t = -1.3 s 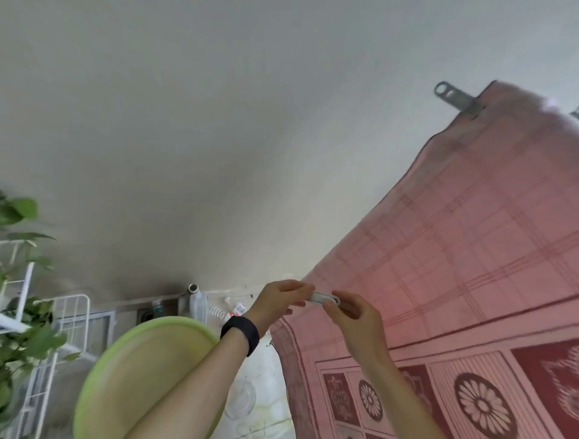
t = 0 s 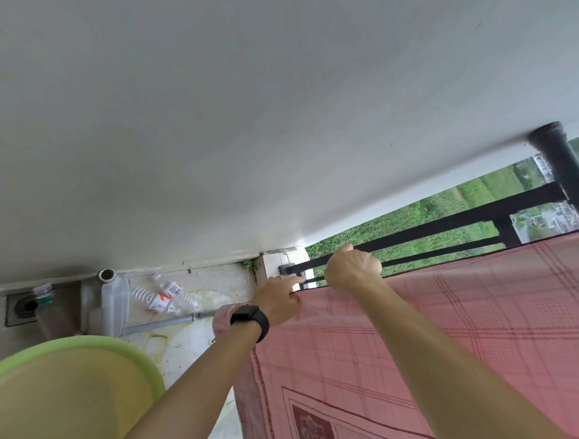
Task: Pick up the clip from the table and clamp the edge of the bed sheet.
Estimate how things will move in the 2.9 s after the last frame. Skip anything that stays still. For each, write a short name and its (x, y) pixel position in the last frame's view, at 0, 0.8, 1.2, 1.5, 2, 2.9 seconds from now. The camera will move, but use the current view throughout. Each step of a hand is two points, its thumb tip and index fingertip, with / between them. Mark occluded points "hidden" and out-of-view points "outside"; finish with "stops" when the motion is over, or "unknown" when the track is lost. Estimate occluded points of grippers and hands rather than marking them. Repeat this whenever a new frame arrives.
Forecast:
small gray plastic clip: hidden (327, 247) (337, 253) (328, 247) (322, 252) (313, 260)
pink patterned bed sheet: (398, 353) (402, 353) (390, 346) (392, 350) (390, 359) (390, 337)
left hand: (294, 296)/(304, 279) (310, 288)/(315, 290) (302, 288)/(315, 291) (313, 286)/(315, 289) (299, 293)/(314, 294) (310, 275)/(314, 280)
right hand: (339, 265)/(349, 254) (331, 241)/(341, 239) (349, 260)/(350, 241) (336, 253)/(341, 237) (346, 270)/(343, 245) (308, 252)/(314, 241)

